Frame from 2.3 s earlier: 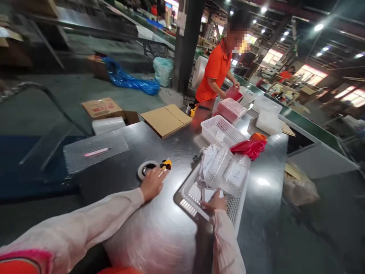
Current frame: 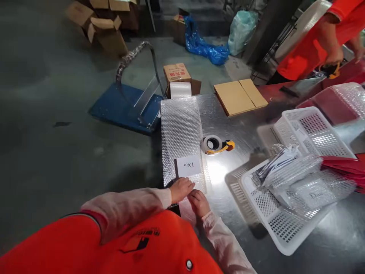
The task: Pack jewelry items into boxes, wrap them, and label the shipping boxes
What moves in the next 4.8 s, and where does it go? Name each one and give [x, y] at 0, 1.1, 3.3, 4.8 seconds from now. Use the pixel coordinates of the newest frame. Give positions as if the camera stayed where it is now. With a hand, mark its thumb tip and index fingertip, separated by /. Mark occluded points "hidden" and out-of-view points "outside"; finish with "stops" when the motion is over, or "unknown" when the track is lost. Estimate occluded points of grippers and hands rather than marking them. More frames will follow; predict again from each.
white Dior box: [188, 167] [188, 155] [181, 130] [180, 148]
bubble wrap sheet: [182, 145] [179, 127] [174, 110] [176, 143]
left hand: [192, 186]/[195, 181] [184, 160]/[189, 154] [176, 129]/[176, 130] [208, 124]/[208, 126]
right hand: [190, 198]/[185, 196] [187, 146]/[184, 143] [188, 134]/[184, 124] [186, 139]/[187, 139]

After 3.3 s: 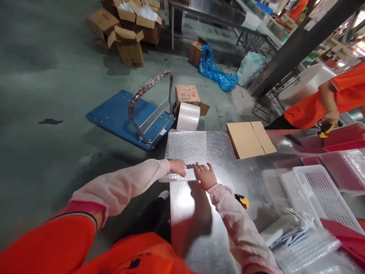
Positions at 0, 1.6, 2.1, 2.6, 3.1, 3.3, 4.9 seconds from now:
yellow tape dispenser: [241, 201] [241, 201] [241, 201] [241, 201] [241, 201] [241, 201] outside
white Dior box: [187, 174] [183, 194] [185, 193] [184, 193] [182, 209] [183, 211] [204, 247]
bubble wrap sheet: [186, 156] [179, 196] [180, 194] [179, 194] [179, 211] [179, 213] [202, 240]
left hand: [183, 177]/[183, 175] [216, 169]/[215, 169] [180, 178]/[183, 174] [189, 157]/[194, 154] [181, 194]/[187, 185] [180, 195]/[182, 194] outside/[189, 266]
right hand: [195, 183]/[193, 168] [192, 186]/[191, 183] [194, 183]/[198, 180] [188, 186]/[186, 182] [188, 209]/[190, 183] [188, 206]/[191, 188] [205, 263]/[216, 244]

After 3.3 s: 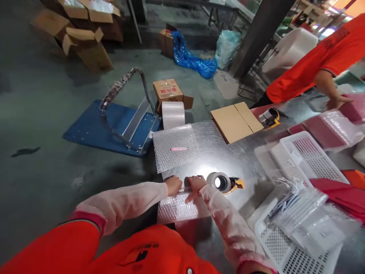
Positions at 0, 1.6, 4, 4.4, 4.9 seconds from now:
yellow tape dispenser: [224, 183] outside [237, 186] stops
white Dior box: [182, 204] [215, 248] hidden hidden hidden
white Dior box: hidden hidden outside [170, 161] [182, 148]
bubble wrap sheet: [179, 207] [211, 240] hidden hidden hidden
left hand: [178, 190]/[180, 189] outside/[194, 252] outside [174, 169]/[165, 148] [181, 144]/[184, 139]
right hand: [187, 198]/[187, 181] [212, 245]/[219, 226] outside [194, 192]/[189, 188] [186, 172]/[183, 170]

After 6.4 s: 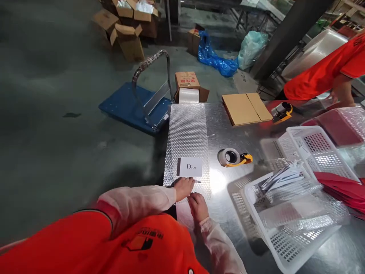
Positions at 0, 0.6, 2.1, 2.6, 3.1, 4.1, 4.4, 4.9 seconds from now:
white Dior box: [190, 167] [190, 167] [190, 146] stops
pink utility knife: [196, 181] hidden hidden hidden hidden hidden [168, 117] [185, 117]
bubble wrap sheet: [188, 148] [186, 150] [184, 116] [185, 116] [184, 116] [189, 129] [188, 129] [187, 124]
left hand: [192, 187]/[194, 186] [183, 177]/[192, 160] [183, 139]/[187, 134] [183, 146]/[186, 143] [185, 134]/[187, 131] unknown
right hand: [191, 201]/[186, 197] [190, 200]/[186, 196] [194, 140]/[191, 138] [190, 139]/[194, 140] [194, 133]/[195, 138] [205, 133]/[203, 119] [205, 133]/[203, 117] [197, 126]/[197, 128]

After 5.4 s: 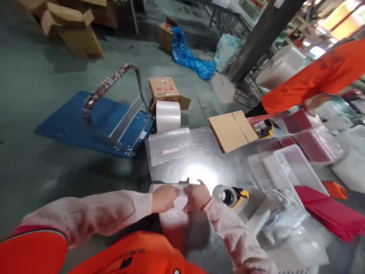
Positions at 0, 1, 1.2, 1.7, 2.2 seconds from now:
yellow tape dispenser: [230, 196] [216, 253] outside outside outside
white Dior box: [179, 197] [193, 236] [191, 231] [189, 222] [185, 222]
bubble wrap sheet: [177, 197] [198, 249] [196, 243] [191, 230] [188, 232]
left hand: [174, 204]/[178, 196] [207, 262]/[214, 230] outside/[197, 252] outside/[179, 259] outside/[178, 263]
right hand: [184, 209]/[182, 189] [188, 268]/[191, 256] [187, 265]/[188, 253] [196, 230]/[201, 218] [193, 233]/[199, 220]

